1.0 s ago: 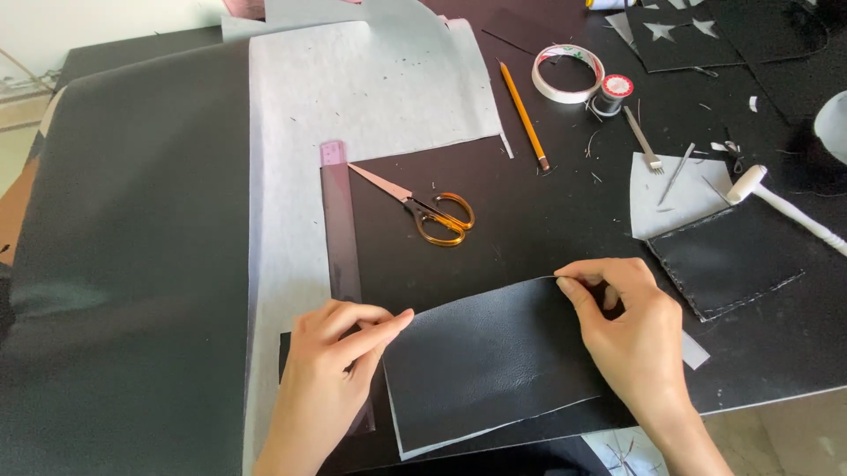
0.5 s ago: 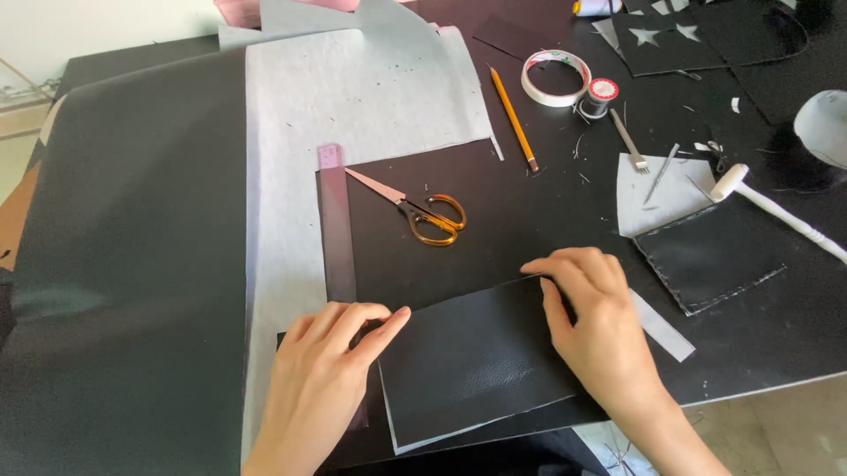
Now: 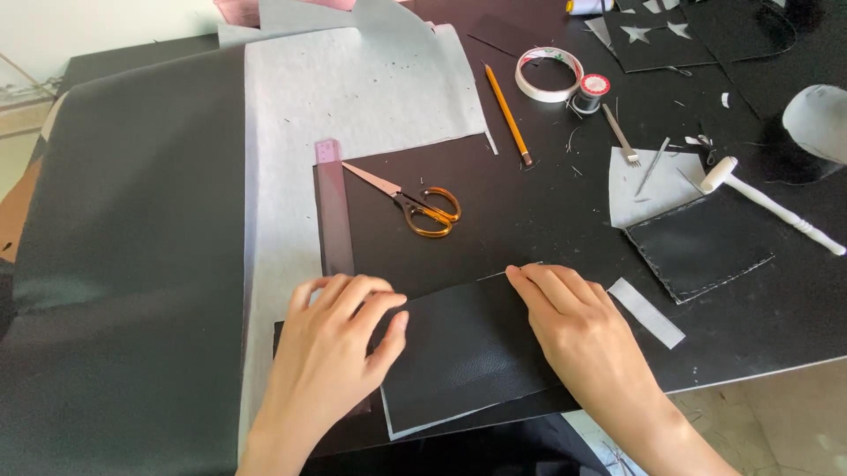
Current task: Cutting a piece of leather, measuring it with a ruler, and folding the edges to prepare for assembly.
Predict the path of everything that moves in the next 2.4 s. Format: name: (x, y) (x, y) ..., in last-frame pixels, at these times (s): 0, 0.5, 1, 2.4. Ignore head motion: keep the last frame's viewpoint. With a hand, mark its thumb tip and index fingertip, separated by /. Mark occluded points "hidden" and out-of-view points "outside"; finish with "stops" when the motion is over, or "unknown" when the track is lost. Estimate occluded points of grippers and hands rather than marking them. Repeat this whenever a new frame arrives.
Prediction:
left hand: (400, 313)/(400, 307) (460, 320)/(458, 287) (450, 350)/(457, 293) (427, 384)/(458, 331)
right hand: (544, 305)/(513, 272) (541, 298)/(513, 270) (549, 307)/(500, 271) (549, 326)/(538, 270)

